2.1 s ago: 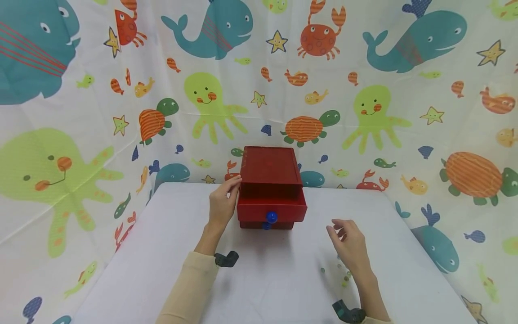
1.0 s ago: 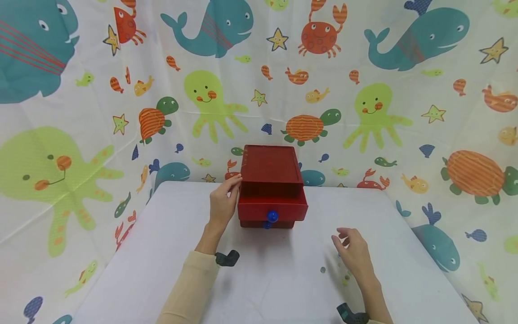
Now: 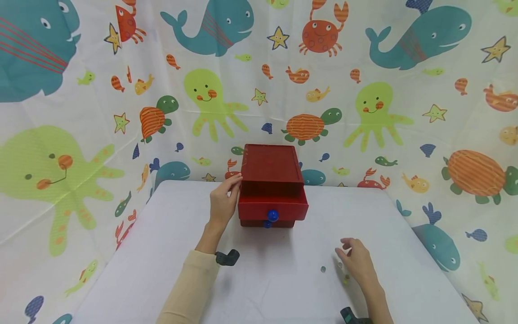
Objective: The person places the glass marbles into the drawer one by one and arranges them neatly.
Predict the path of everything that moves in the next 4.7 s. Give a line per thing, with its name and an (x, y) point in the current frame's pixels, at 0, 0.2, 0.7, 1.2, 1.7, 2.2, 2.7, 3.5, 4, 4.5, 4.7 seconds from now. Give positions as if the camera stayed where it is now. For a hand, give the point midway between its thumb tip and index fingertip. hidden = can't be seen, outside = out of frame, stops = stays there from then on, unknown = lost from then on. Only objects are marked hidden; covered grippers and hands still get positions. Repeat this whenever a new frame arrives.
small glass marble: (339, 254) (339, 254) (338, 253) (339, 253) (338, 252) (338, 249) (337, 244) (335, 238) (334, 235) (333, 232) (332, 230)
right hand: (337, 248) (336, 251) (335, 256) (336, 257) (335, 256) (335, 252) (336, 248) (334, 241) (332, 238) (331, 234) (330, 232)

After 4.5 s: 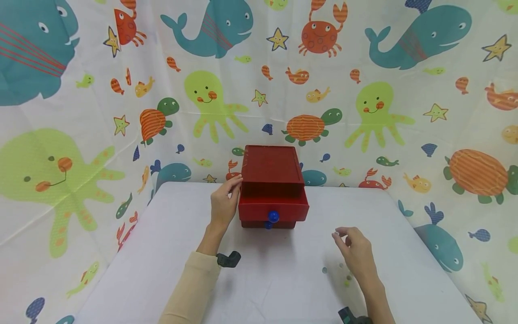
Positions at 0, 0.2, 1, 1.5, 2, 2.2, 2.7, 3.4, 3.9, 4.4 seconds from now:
small glass marble: (334, 233) (333, 230) (327, 221) (320, 211) (309, 197) (303, 195) (299, 195) (298, 195) hidden hidden
right hand: (332, 235) (331, 233) (325, 222) (316, 213) (305, 199) (300, 196) (296, 195) (295, 196) (297, 197) (304, 201)

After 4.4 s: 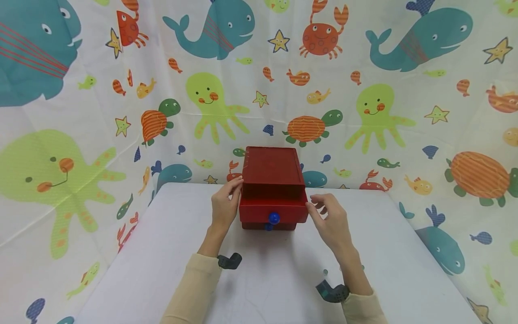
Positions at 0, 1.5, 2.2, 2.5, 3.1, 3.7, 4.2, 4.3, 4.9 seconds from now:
right hand: (305, 202) (320, 220) (324, 232) (327, 237) (329, 248) (330, 256) (331, 264) stops

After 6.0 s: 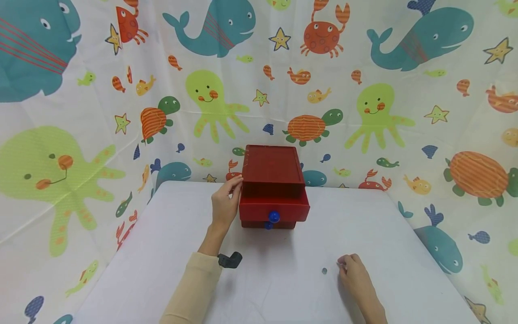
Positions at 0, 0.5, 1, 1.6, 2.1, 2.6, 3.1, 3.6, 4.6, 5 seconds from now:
small glass marble: (340, 264) (341, 264) (340, 263) (340, 261) (339, 256) (338, 254) (336, 253) (334, 250) (327, 237) (324, 231)
right hand: (337, 268) (339, 268) (339, 267) (338, 265) (338, 259) (335, 256) (334, 255) (333, 253) (325, 239) (321, 234)

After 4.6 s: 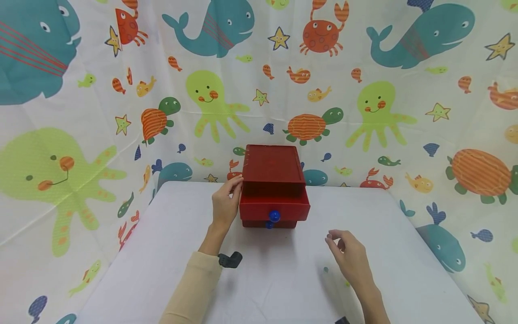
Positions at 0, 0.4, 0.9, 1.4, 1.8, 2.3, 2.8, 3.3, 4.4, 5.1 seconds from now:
small glass marble: (328, 236) (325, 230) (319, 223) (313, 214) (310, 207) (300, 195) (296, 193) hidden hidden hidden
right hand: (325, 238) (322, 233) (315, 225) (309, 216) (305, 209) (296, 197) (292, 195) (292, 195) (301, 200) (305, 202)

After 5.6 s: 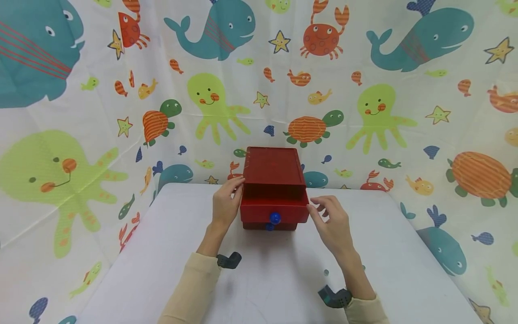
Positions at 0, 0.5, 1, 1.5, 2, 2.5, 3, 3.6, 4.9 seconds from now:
right hand: (306, 205) (306, 207) (312, 211) (317, 218) (321, 225) (322, 231) (325, 238) (328, 245) (327, 256)

